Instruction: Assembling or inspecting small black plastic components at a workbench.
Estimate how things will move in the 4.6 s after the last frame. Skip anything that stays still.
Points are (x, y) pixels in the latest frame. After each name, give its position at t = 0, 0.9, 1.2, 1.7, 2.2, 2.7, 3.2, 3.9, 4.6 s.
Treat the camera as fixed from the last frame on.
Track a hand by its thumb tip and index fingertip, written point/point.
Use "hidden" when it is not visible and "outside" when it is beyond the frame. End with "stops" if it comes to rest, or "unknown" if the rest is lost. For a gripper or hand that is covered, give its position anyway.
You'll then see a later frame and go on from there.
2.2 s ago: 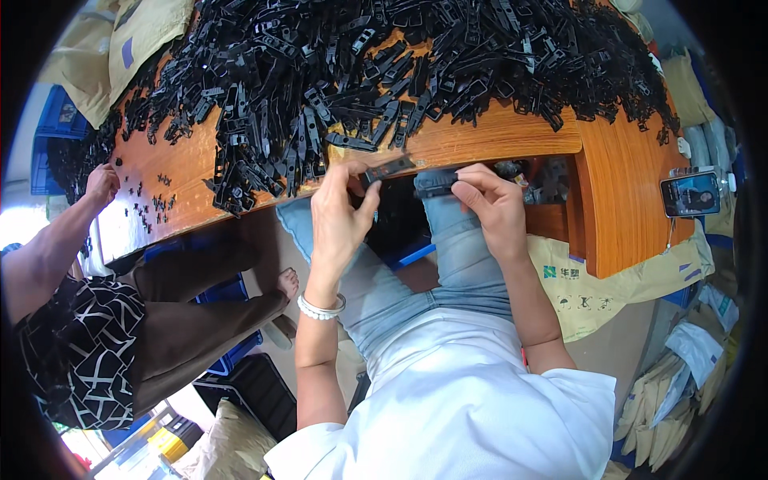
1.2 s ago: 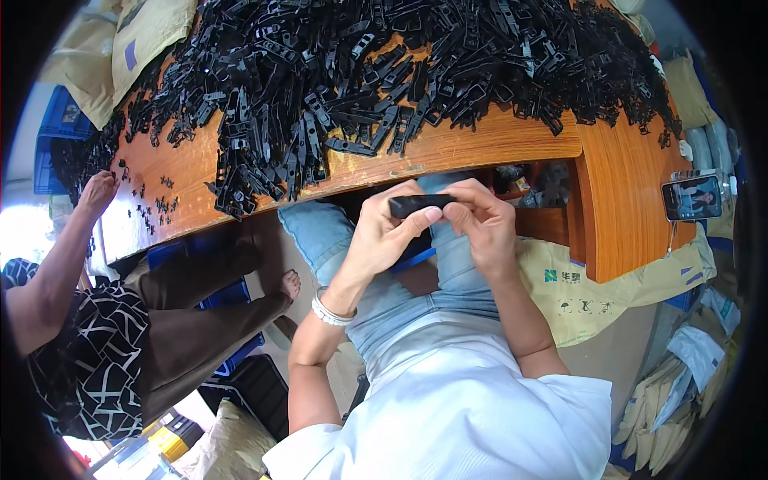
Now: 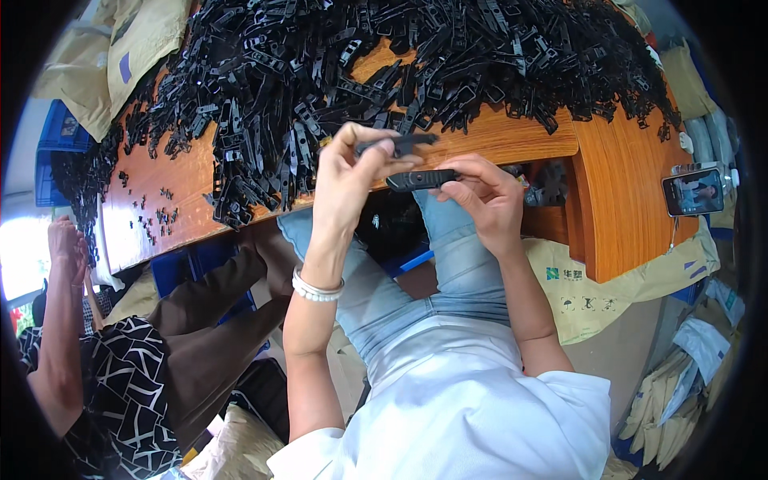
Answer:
black plastic lever: (420, 180) (419, 198) (412, 205) (401, 233) hidden hidden hidden hidden hidden
long black plastic base plate: (396, 145) (415, 178) (407, 192) (395, 228) hidden hidden hidden hidden hidden
black plastic latch frame: hidden hidden hidden hidden hidden (198, 125) (405, 201) (422, 204) (423, 214)
small black clip insert: hidden hidden hidden hidden hidden hidden (507, 130) (489, 149) (430, 211)
left hand: (386, 138)/(388, 137) (415, 216)/(400, 177) (409, 222)/(396, 187) (322, 197)/(323, 189) (191, 120)/(184, 105) (203, 121)/(194, 127) (407, 211)/(396, 198) (409, 187)/(427, 184) (418, 191)/(435, 207)
right hand: (448, 185)/(446, 165) (439, 197)/(442, 166) (427, 208)/(424, 171) (424, 229)/(407, 217) (450, 216)/(437, 212) (486, 171)/(482, 165) (510, 136)/(522, 127) (493, 162)/(498, 146) (451, 229)/(437, 217)

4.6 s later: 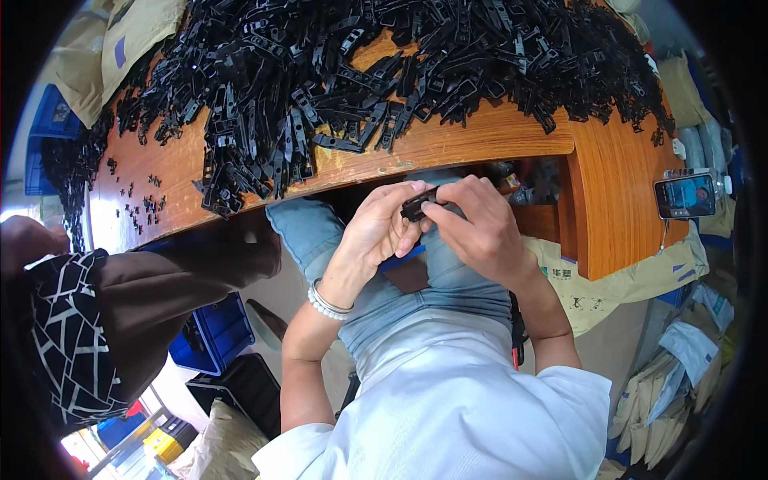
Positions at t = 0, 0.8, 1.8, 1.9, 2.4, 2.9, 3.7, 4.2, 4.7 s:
black plastic latch frame: (419, 205) (465, 171) (426, 187) (420, 191) (428, 189) hidden hidden hidden hidden
black plastic lever: (338, 144) (344, 150) (390, 181) (401, 186) (405, 187) (450, 168) (441, 164) (421, 181) (400, 219)
long black plastic base plate: hidden hidden hidden hidden hidden hidden (350, 45) (400, 169) (391, 182)
left hand: (414, 182)/(431, 198) (328, 158)/(330, 142) (373, 182)/(395, 169) (376, 177)/(401, 172) (421, 192)/(415, 196) (389, 73)/(387, 69) (341, 64)/(333, 60) (375, 153)/(390, 132) (382, 174)/(401, 180)
right hand: (447, 221)/(434, 208) (487, 173)/(474, 175) (441, 189)/(435, 188) (439, 187)/(434, 186) (435, 194)/(439, 187) (475, 171)/(466, 158) (463, 166)/(455, 153) (458, 171)/(440, 156) (432, 216)/(426, 198)

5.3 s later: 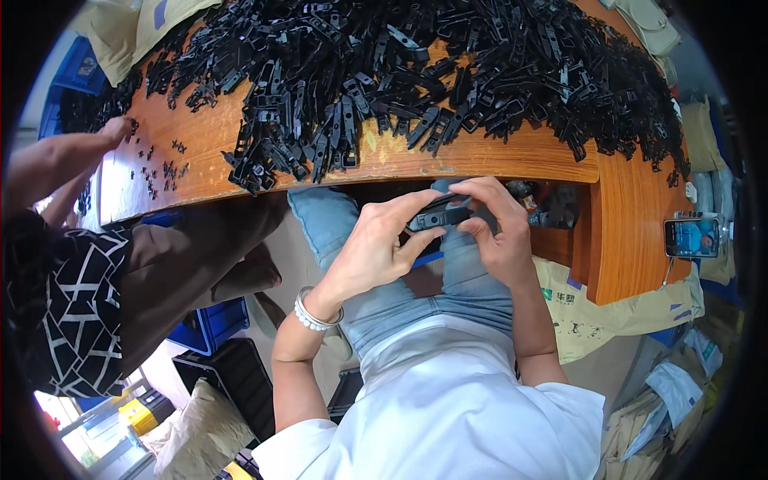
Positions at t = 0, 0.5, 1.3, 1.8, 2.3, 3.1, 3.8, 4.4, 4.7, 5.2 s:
black plastic lever: (438, 217) (421, 240) hidden hidden hidden hidden hidden hidden hidden hidden
long black plastic base plate: (439, 202) (417, 233) hidden hidden hidden hidden hidden hidden hidden hidden
black plastic latch frame: hidden hidden hidden (212, 106) (430, 190) (435, 213) (433, 207) (460, 204) (471, 214) (523, 193)
small black clip insert: hidden hidden hidden hidden hidden hidden (572, 143) (494, 203) (476, 213) hidden
left hand: (438, 235)/(440, 194) (401, 217)/(392, 180) (237, 82)/(232, 78) (214, 96)/(209, 95) (425, 201)/(429, 171) (435, 216)/(438, 194) (428, 193)/(441, 184) (451, 179)/(477, 184) (461, 192)/(483, 203) (437, 139)/(432, 136)
right hand: (455, 221)/(457, 188) (447, 227)/(434, 213) (450, 234)/(447, 222) (468, 217)/(465, 210) (572, 149)/(582, 146) (565, 134)/(566, 132) (581, 145)/(579, 139) (503, 219)/(503, 213) (490, 224)/(485, 218) (535, 208)/(523, 194)

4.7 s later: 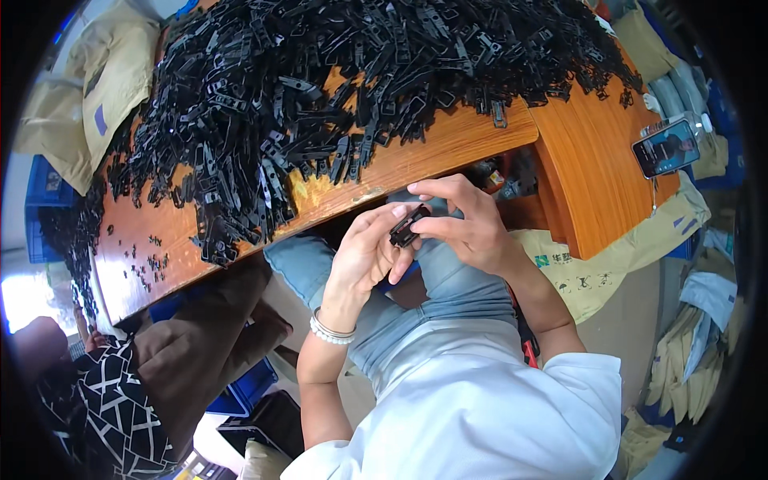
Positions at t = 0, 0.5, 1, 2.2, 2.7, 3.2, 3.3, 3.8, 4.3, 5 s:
black plastic latch frame: (409, 226) (453, 187) (440, 178) hidden hidden hidden hidden hidden hidden hidden
black plastic lever: hidden (346, 148) (349, 152) (424, 170) (402, 195) (413, 180) (432, 155) (383, 225) (378, 226) (373, 236)
long black plastic base plate: hidden hidden hidden hidden hidden (298, 86) (348, 141) (378, 203) (360, 202) (371, 224)
left hand: (394, 207)/(421, 209) (360, 165)/(355, 163) (355, 171)/(347, 172) (381, 152)/(380, 153) (324, 71)/(317, 73) (283, 97)/(281, 94) (316, 142)/(319, 137) (366, 187)/(373, 174) (348, 205)/(360, 198) (376, 253)/(367, 218)
right hand: (431, 228)/(420, 226) (468, 197)/(457, 186) (454, 181)/(447, 176) (439, 175)/(430, 165) (424, 192)/(418, 183) (430, 174)/(421, 167) (454, 153)/(430, 145) (404, 212)/(399, 197) (392, 227)/(392, 209) (386, 233)/(381, 210)

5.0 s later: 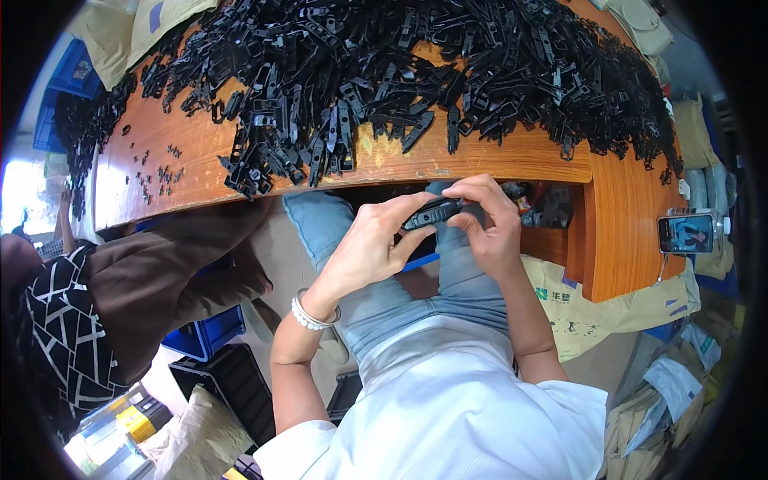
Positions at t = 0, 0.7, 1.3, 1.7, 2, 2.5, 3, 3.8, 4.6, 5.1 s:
black plastic latch frame: hidden (208, 119) (320, 151) (462, 207) (467, 210) (502, 172) (485, 181) hidden hidden hidden
small black clip insert: hidden hidden (573, 165) (468, 208) hidden hidden hidden hidden hidden hidden
black plastic lever: (454, 128) (454, 128) (454, 128) (454, 128) (454, 128) (446, 125) (459, 178) (453, 189) (482, 186) (477, 192)
left hand: (429, 233)/(430, 195) (212, 108)/(213, 108) (309, 130)/(297, 106) (463, 227)/(466, 191) (468, 219)/(472, 198) (448, 141)/(437, 143) (450, 187)/(457, 178) (473, 190)/(458, 207) (436, 54)/(430, 49) (390, 31)/(386, 27)
right hand: (447, 216)/(450, 192) (426, 224)/(419, 210) (569, 158)/(575, 155) (486, 221)/(486, 208) (483, 231)/(484, 214) (511, 188)/(508, 178) (509, 178)/(497, 182) (480, 197)/(483, 186) (507, 187)/(498, 175) (499, 193)/(492, 183)

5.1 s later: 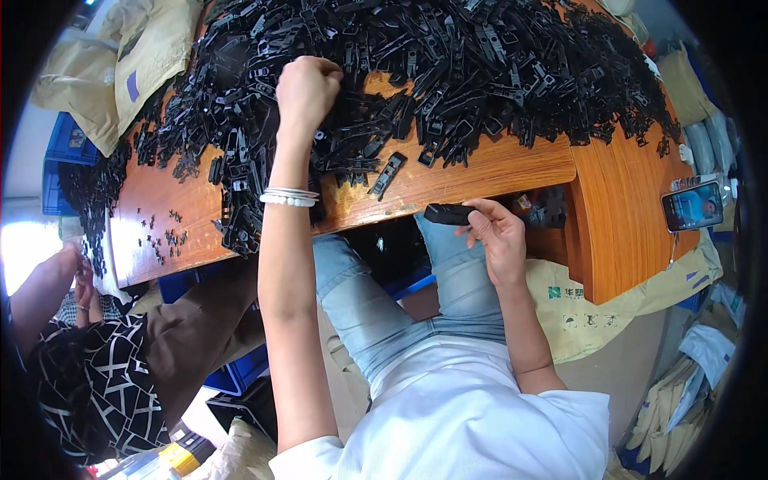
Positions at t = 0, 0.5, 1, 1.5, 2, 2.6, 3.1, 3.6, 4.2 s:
black plastic lever: (450, 215) (447, 216) (442, 176) (409, 242) (406, 239) (399, 260) hidden hidden hidden
long black plastic base plate: hidden (338, 63) (384, 161) (386, 206) (399, 210) (402, 242) hidden hidden hidden
black plastic latch frame: hidden hidden hidden hidden hidden hidden hidden (223, 161) (206, 176)
left hand: (335, 69)/(331, 66) (328, 76)/(316, 80) (355, 162)/(361, 152) (374, 185)/(378, 154) (398, 221)/(403, 202) (419, 265)/(410, 234) (244, 227)/(247, 226) (221, 165)/(216, 169) (205, 178)/(205, 174)
right hand: (472, 213)/(465, 202) (468, 215)/(462, 204) (467, 171)/(447, 161) (438, 218)/(421, 214) (425, 231)/(423, 218) (421, 249)/(418, 225) (421, 249)/(411, 241) (422, 184)/(414, 184) (358, 64)/(360, 63)

